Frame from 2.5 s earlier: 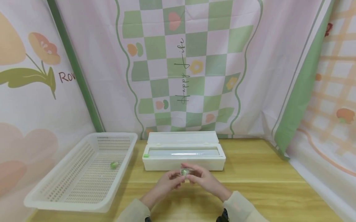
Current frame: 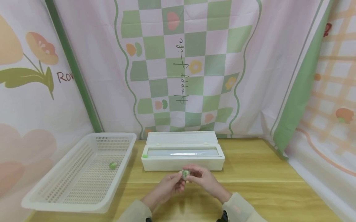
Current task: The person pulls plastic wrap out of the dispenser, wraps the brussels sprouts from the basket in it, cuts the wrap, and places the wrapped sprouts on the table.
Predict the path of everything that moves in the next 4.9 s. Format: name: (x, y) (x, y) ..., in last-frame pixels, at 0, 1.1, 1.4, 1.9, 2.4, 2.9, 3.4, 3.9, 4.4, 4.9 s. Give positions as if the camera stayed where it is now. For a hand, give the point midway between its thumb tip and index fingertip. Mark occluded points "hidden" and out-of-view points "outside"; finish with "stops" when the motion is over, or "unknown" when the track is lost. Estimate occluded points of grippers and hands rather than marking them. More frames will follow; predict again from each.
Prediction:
plastic-wrapped brussels sprout: (185, 175) (189, 169) (192, 168) (200, 165) (210, 162) (217, 162) (222, 165) (227, 170) (227, 174) (228, 177)
left hand: (192, 177) (189, 167) (186, 163) (177, 152) (167, 142) (161, 142) (160, 148) (159, 154) (159, 158) (159, 157)
right hand: (192, 172) (195, 169) (197, 167) (205, 165) (214, 162) (222, 163) (229, 165) (233, 169) (234, 174) (234, 177)

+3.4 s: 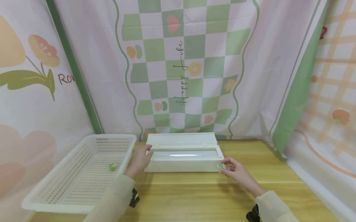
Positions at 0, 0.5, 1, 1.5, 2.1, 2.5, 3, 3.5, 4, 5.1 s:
plastic-wrapped brussels sprout: (221, 166) (226, 171) (227, 175) (227, 178) stops
left hand: (160, 149) (159, 155) (159, 159) (159, 158) (159, 158) (159, 158) (159, 157) (159, 156) stops
right hand: (228, 166) (233, 170) (233, 175) (233, 178) (232, 180) (233, 179) (237, 171) (229, 155) (221, 154) (221, 151)

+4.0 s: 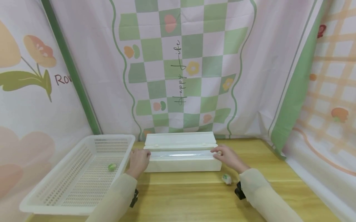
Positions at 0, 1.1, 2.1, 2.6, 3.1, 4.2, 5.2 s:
clear plastic wrap sheet: (181, 155) (181, 154) (182, 153) (181, 151) (181, 148) (181, 143) (182, 142)
left hand: (158, 155) (158, 154) (157, 151) (156, 147) (155, 143) (152, 135) (147, 130)
right hand: (220, 154) (220, 150) (220, 148) (220, 144) (222, 140) (225, 132) (230, 127)

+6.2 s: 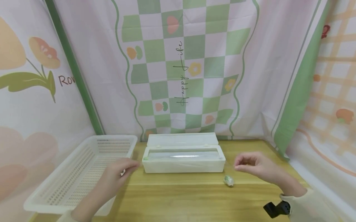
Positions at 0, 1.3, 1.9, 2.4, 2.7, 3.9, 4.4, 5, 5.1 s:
clear plastic wrap sheet: (185, 162) (185, 184) stops
left hand: (146, 168) (153, 212) (157, 214) (158, 209) (158, 208) (158, 203) (158, 200) (158, 200) (161, 196)
right hand: (243, 168) (236, 208) (234, 211) (231, 209) (229, 207) (227, 203) stops

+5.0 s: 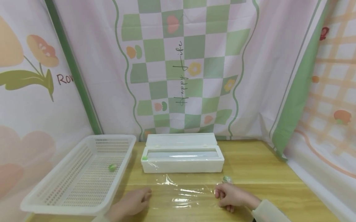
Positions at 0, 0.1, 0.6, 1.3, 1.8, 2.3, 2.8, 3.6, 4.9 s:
bare green brussels sprout: (112, 168) (112, 168) (112, 168) (112, 168) (112, 168) (112, 168) (112, 168) (114, 168) (115, 159)
left hand: (157, 200) (160, 196) (149, 162) (123, 133) (114, 133) (116, 145) (120, 156) (121, 165) (119, 159)

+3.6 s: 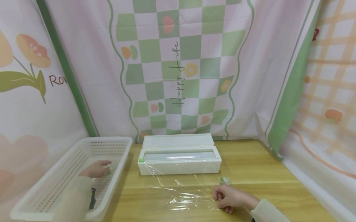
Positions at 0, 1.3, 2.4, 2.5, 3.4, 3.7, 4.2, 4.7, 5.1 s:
bare green brussels sprout: (110, 171) (111, 162) (124, 140) (125, 140) (145, 142) (153, 150) (168, 164) (180, 180) (185, 188)
clear plastic wrap sheet: (180, 187) (181, 187) (181, 187) (181, 187) (181, 187) (181, 187) (181, 188) (183, 188) (188, 182)
left hand: (117, 168) (114, 162) (128, 139) (129, 138) (149, 142) (157, 149) (173, 162) (185, 179) (191, 188)

